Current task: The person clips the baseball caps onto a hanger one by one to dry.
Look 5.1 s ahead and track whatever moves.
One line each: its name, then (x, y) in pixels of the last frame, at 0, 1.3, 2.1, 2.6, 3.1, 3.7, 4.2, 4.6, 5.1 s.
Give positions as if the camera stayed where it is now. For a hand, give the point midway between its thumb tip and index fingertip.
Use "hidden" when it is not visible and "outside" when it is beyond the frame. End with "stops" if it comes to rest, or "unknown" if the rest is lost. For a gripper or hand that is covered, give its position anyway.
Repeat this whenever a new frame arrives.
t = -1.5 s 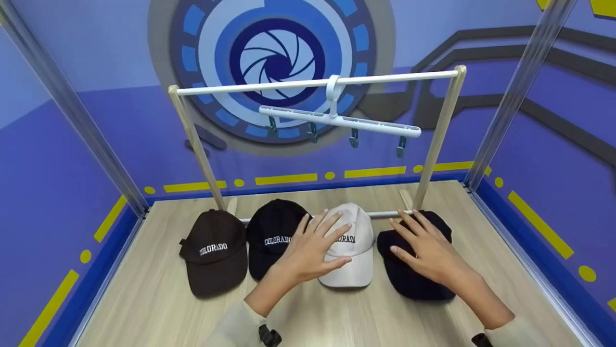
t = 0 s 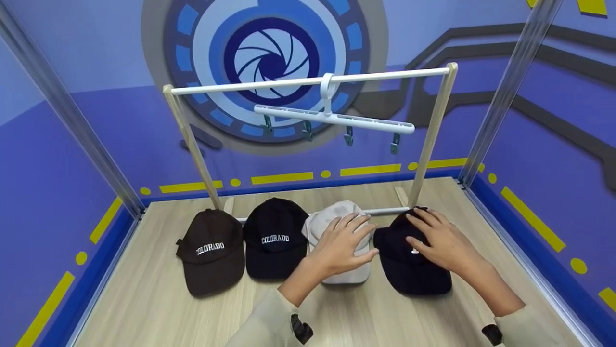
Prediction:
left hand: (380, 241) (399, 234) (399, 233) (399, 233) (394, 231) (395, 235) (396, 235) (396, 233) (397, 226)
right hand: (411, 230) (425, 224) (432, 220) (431, 218) (427, 216) (425, 219) (427, 219) (425, 214) (423, 207)

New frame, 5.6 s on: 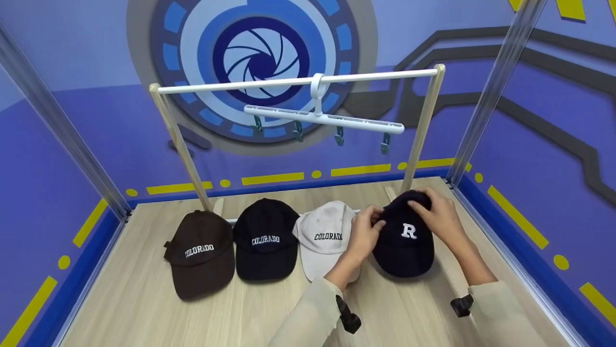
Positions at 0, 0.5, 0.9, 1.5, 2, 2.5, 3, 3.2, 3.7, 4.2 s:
navy cap with white letter R: (403, 234) (397, 231) (392, 226) (382, 211) (379, 200) stops
left hand: (388, 219) (383, 214) (379, 208) (376, 186) (377, 161) (383, 143) (389, 143) (387, 145) (385, 151) (386, 153)
right hand: (413, 200) (411, 197) (409, 192) (407, 183) (405, 172) stops

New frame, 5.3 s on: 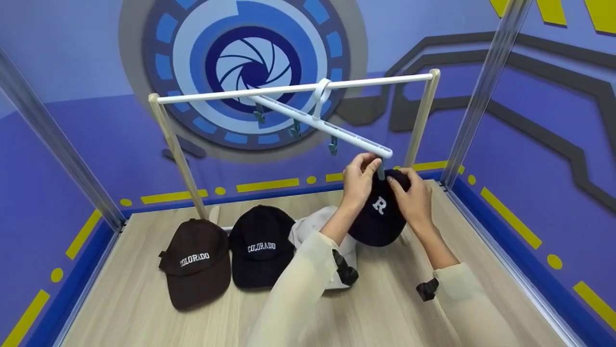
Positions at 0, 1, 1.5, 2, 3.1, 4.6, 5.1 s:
navy cap with white letter R: (378, 208) (385, 209) (386, 209) (381, 206) (368, 186) stops
light blue clip hanger: (317, 122) (330, 121) (336, 118) (332, 116) (322, 113) stops
left hand: (382, 162) (373, 177) (354, 197) (336, 222) (308, 248) (309, 235) (309, 228)
right hand: (395, 178) (406, 178) (411, 179) (412, 184) (359, 230) (350, 216) (342, 209)

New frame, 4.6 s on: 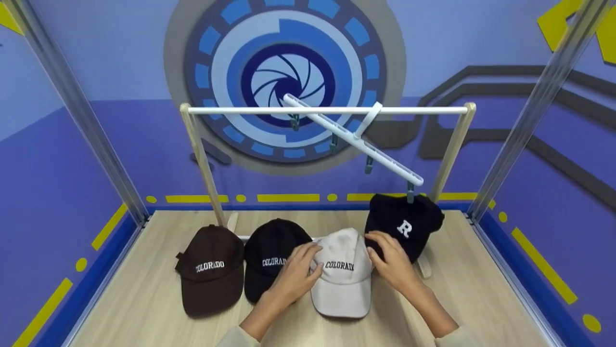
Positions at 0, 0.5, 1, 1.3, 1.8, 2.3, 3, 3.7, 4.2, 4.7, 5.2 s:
white Colorado cap: (341, 272) (341, 272) (341, 271) (341, 270) (341, 269) (342, 273) (342, 277) (343, 282) stops
left hand: (325, 258) (326, 250) (332, 248) (330, 244) (330, 237) (334, 241) (333, 245) stops
right hand: (370, 244) (362, 235) (357, 237) (352, 234) (352, 233) (352, 236) (352, 238) (351, 242) (349, 243) stops

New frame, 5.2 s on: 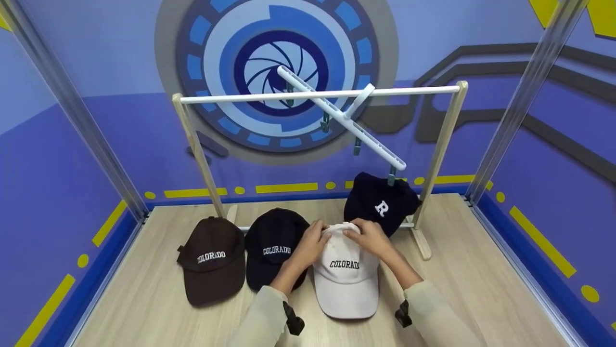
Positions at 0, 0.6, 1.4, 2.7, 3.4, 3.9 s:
white Colorado cap: (346, 270) (346, 266) (345, 261) (342, 253) (344, 244) (346, 236)
left hand: (333, 234) (335, 231) (335, 226) (342, 220) (343, 211) (345, 203)
right hand: (348, 232) (350, 229) (349, 225) (353, 222) (352, 213) (354, 204)

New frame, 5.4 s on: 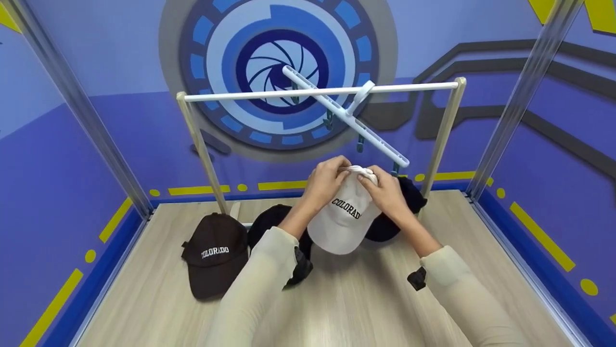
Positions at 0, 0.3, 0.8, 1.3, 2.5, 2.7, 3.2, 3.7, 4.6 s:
white Colorado cap: (344, 212) (347, 208) (348, 215) (348, 222) (351, 222) (351, 219) (354, 212) (354, 208) (355, 204)
left hand: (354, 174) (358, 166) (358, 141) (360, 141) (366, 149) stops
right hand: (363, 180) (366, 177) (362, 184) (358, 192) (365, 193) (367, 190) (371, 182) (372, 177) (373, 169)

